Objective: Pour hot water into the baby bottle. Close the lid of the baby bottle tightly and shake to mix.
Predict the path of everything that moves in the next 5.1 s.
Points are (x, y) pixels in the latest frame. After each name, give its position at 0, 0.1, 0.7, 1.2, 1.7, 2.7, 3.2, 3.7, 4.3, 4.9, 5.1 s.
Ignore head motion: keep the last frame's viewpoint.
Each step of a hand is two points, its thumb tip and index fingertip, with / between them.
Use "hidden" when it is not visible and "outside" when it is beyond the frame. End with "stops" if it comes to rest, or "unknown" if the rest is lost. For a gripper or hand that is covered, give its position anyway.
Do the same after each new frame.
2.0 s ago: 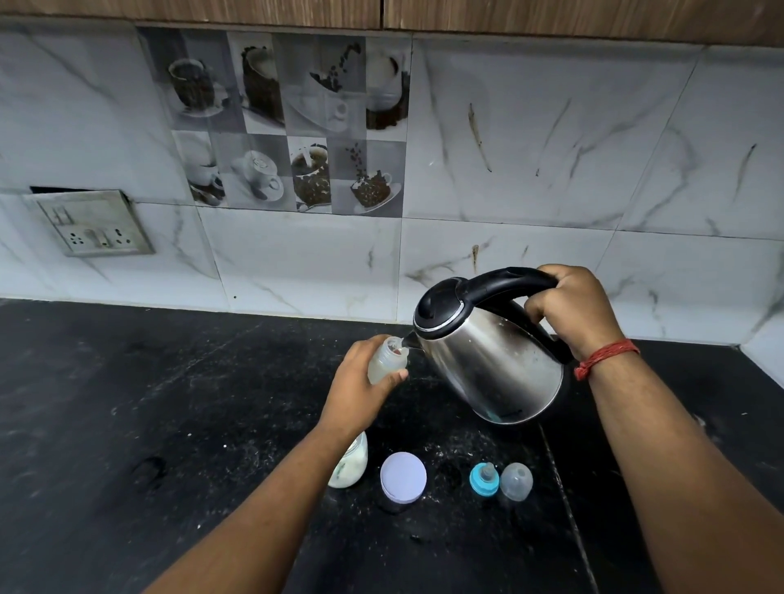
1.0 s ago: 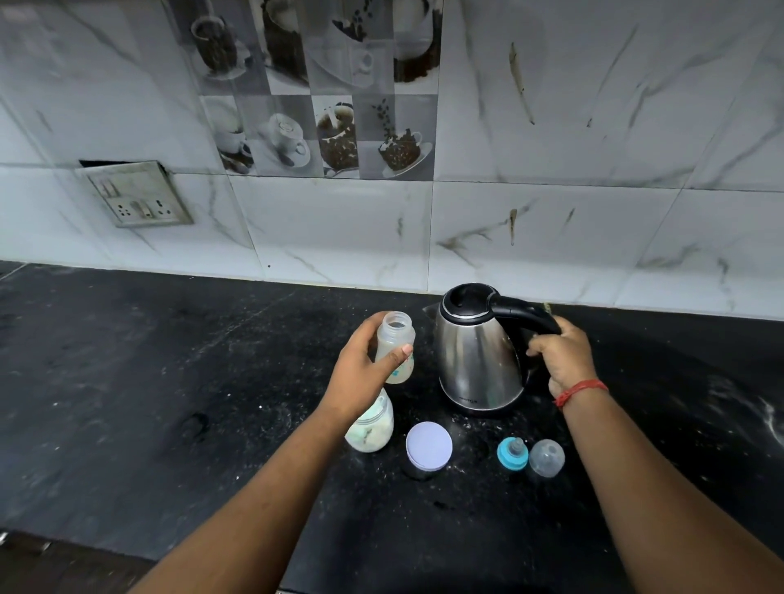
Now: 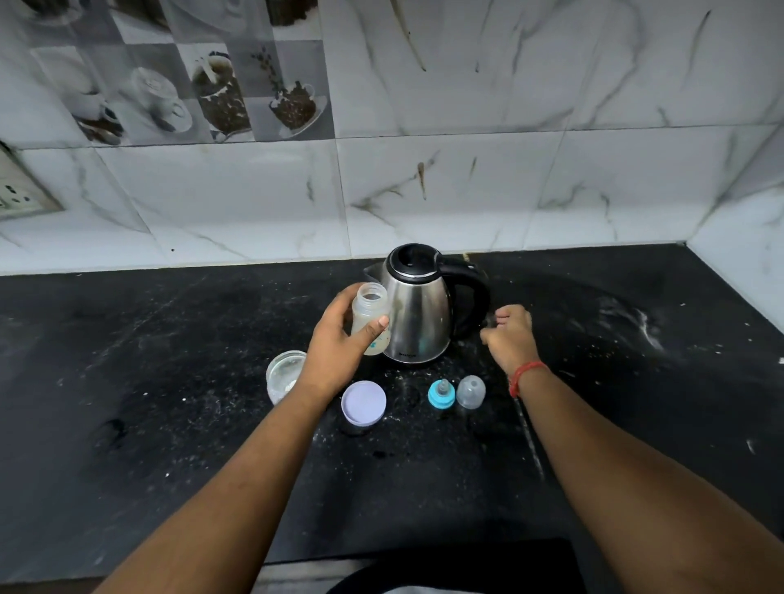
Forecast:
clear baby bottle: (371, 320) (377, 323) (380, 338) (369, 344) (370, 343) (364, 329) (369, 326) (368, 325) (366, 325) (367, 325) (376, 333)
blue bottle ring with nipple: (441, 393) (441, 393) (441, 394) (424, 328) (379, 314) (368, 299) (371, 295) (373, 294) (369, 291) (367, 289) (372, 296)
left hand: (384, 320)/(374, 289) (389, 324)/(379, 292) (395, 339)/(384, 306) (388, 345)/(376, 313) (392, 346)/(377, 310) (387, 325)/(371, 290) (390, 328)/(375, 289) (387, 326)/(374, 286) (384, 324)/(372, 283) (382, 322)/(371, 283) (383, 333)/(381, 297)
right hand: (483, 336)/(493, 317) (484, 358)/(483, 336) (444, 410)/(440, 377) (419, 344)/(432, 326) (385, 334)/(374, 301) (374, 311)/(360, 279) (362, 311)/(399, 295) (365, 314)/(374, 271) (349, 308)/(367, 271) (359, 308)/(360, 269) (377, 310)/(359, 283)

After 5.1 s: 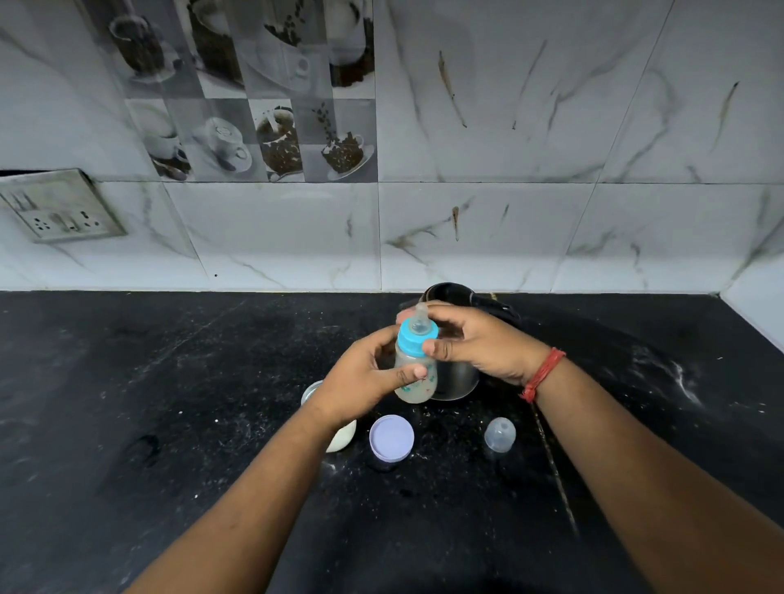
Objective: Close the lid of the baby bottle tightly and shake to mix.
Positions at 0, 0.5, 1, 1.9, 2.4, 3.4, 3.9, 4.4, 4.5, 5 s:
clear baby bottle: (416, 369) (421, 365) (426, 355) (430, 349) (418, 361) (412, 388) (407, 374) (415, 373) (415, 368) (430, 362)
blue bottle ring with nipple: (418, 333) (421, 329) (422, 313) (435, 305) (427, 332) (421, 363) (416, 357) (423, 343) (425, 337) (440, 327)
clear dome bottle cap: (500, 435) (500, 435) (500, 435) (500, 435) (489, 407) (465, 346) (423, 342) (425, 321) (428, 315) (443, 307)
left hand: (424, 370)/(421, 333) (429, 363)/(428, 329) (424, 348)/(429, 320) (438, 342)/(436, 306) (430, 366)/(425, 330) (430, 391)/(415, 357) (428, 381)/(415, 350) (429, 366)/(420, 336) (429, 361)/(423, 333) (442, 344)/(439, 325)
right hand: (420, 347)/(402, 320) (417, 341)/(404, 316) (407, 320)/(396, 307) (406, 324)/(409, 319) (403, 339)/(422, 320) (452, 358)/(458, 325) (422, 365)/(419, 323) (446, 366)/(422, 295) (448, 368)/(426, 288) (416, 359)/(442, 285)

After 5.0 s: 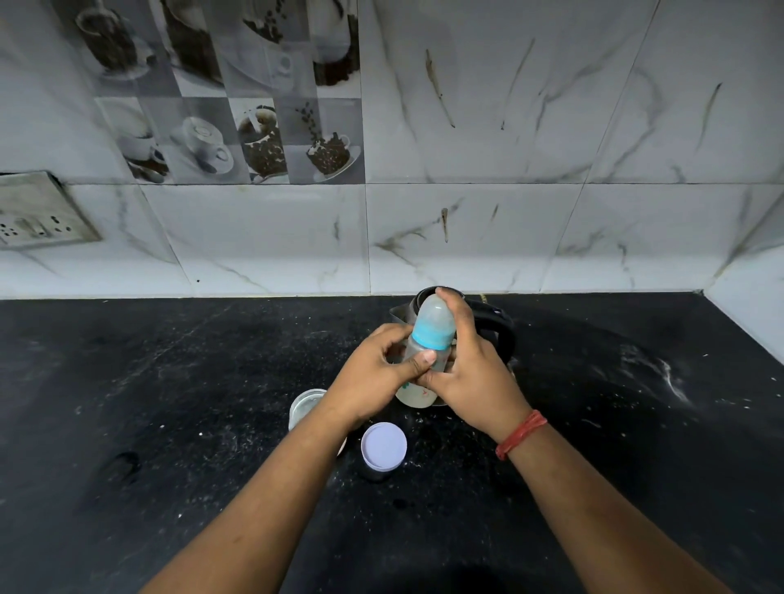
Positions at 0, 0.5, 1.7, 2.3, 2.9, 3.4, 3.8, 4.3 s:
clear baby bottle: (423, 371) (445, 354) (474, 337) (485, 315) (503, 284) (494, 283) (501, 269) (483, 290)
blue bottle ring with nipple: (432, 334) (461, 312) (514, 295) (527, 278) (554, 263) (535, 247) (549, 248) (519, 253)
clear dome bottle cap: (436, 316) (471, 296) (547, 290) (567, 272) (600, 260) (571, 235) (586, 237) (547, 236)
left hand: (435, 353)/(431, 332) (417, 342)/(389, 291) (409, 327)/(376, 262) (409, 317)/(373, 251) (403, 305)/(369, 243) (400, 293)/(366, 233) (401, 287)/(370, 231) (404, 283)/(373, 227)
right hand: (408, 368)/(434, 291) (428, 351)/(465, 267) (483, 309)/(547, 256) (495, 289)/(560, 244) (505, 270)/(574, 236) (500, 263)/(556, 219) (500, 261)/(551, 224) (493, 264)/(544, 224)

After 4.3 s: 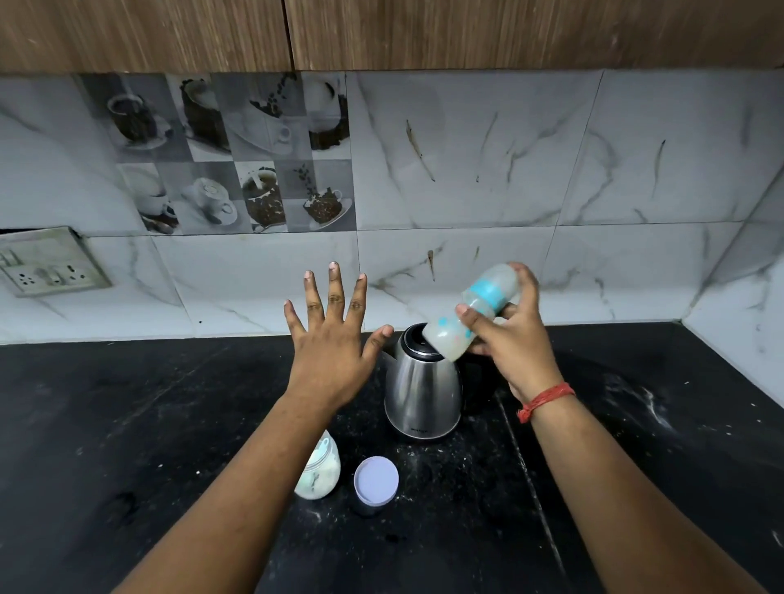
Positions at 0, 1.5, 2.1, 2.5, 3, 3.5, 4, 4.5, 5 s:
clear baby bottle: (458, 327) (471, 292) (464, 292) (469, 297) (451, 314) (456, 306) (467, 286) (441, 314) (462, 292)
blue bottle ring with nipple: (488, 294) (515, 276) (506, 273) (510, 278) (481, 281) (487, 277) (510, 271) (468, 278) (500, 271)
clear dome bottle cap: (501, 282) (534, 270) (523, 265) (527, 270) (494, 269) (502, 266) (529, 265) (479, 265) (518, 263)
right hand: (465, 304)/(509, 268) (473, 286)/(526, 257) (466, 283)/(519, 250) (469, 288)/(521, 255) (455, 292)/(502, 254) (458, 290)/(507, 253) (467, 281)/(522, 252) (447, 289)/(492, 246) (464, 282)/(516, 248)

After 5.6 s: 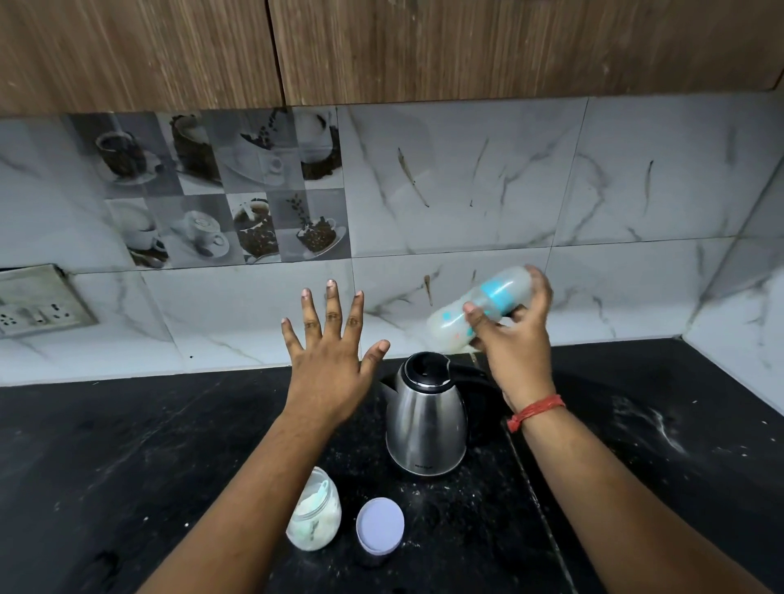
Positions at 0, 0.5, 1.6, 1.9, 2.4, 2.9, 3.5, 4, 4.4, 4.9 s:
clear baby bottle: (462, 322) (467, 312) (444, 327) (445, 325) (467, 302) (444, 336) (453, 325) (453, 333) (451, 338) (473, 298)
blue bottle ring with nipple: (499, 295) (510, 293) (473, 290) (473, 289) (511, 282) (467, 298) (480, 291) (474, 296) (468, 300) (515, 280)
clear dome bottle cap: (516, 284) (529, 286) (486, 276) (484, 271) (530, 272) (478, 281) (493, 277) (485, 281) (476, 282) (534, 271)
left hand: (381, 339)/(356, 290) (382, 336)/(356, 287) (384, 331)/(357, 282) (384, 336)/(359, 285) (382, 333)/(356, 283) (385, 334)/(359, 283) (383, 329)/(356, 279) (382, 325)/(357, 276) stops
right hand: (465, 309)/(519, 269) (472, 305)/(524, 272) (447, 308)/(492, 255) (446, 308)/(496, 252) (466, 299)/(518, 258) (448, 313)/(490, 260) (457, 307)/(501, 257) (453, 313)/(491, 262) (453, 314)/(488, 262) (473, 296)/(522, 257)

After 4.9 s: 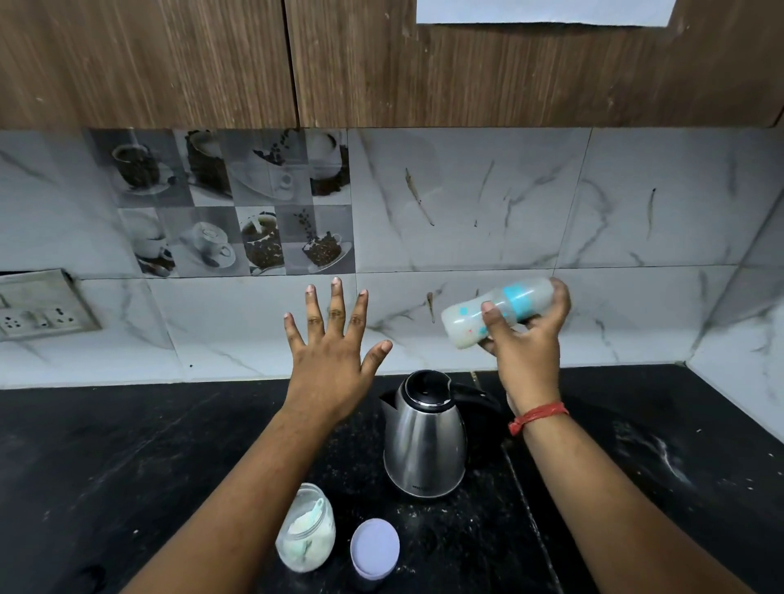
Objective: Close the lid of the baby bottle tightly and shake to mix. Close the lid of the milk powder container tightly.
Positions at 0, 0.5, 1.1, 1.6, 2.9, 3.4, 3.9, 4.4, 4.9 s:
clear baby bottle: (475, 318) (454, 349) (447, 351) (460, 330) (452, 350) (448, 348) (450, 425) (455, 527) (459, 532)
blue bottle ring with nipple: (518, 301) (480, 314) (472, 316) (494, 303) (476, 313) (473, 309) (458, 391) (458, 506) (461, 516)
clear dome bottle cap: (537, 294) (492, 300) (483, 300) (511, 292) (488, 299) (482, 292) (463, 372) (459, 490) (463, 504)
left hand: (384, 340)/(360, 288) (384, 340)/(360, 289) (389, 341)/(365, 290) (389, 340)/(366, 289) (392, 338)/(367, 286) (392, 344)/(368, 291) (405, 407)/(380, 357) (418, 500)/(395, 448) (418, 504)/(395, 453)
right hand: (476, 316)/(526, 279) (460, 328)/(504, 282) (453, 330)/(497, 280) (464, 321)/(511, 278) (454, 334)/(483, 288) (451, 329)/(482, 279) (437, 420)/(478, 345) (445, 529)/(464, 460) (435, 535)/(468, 464)

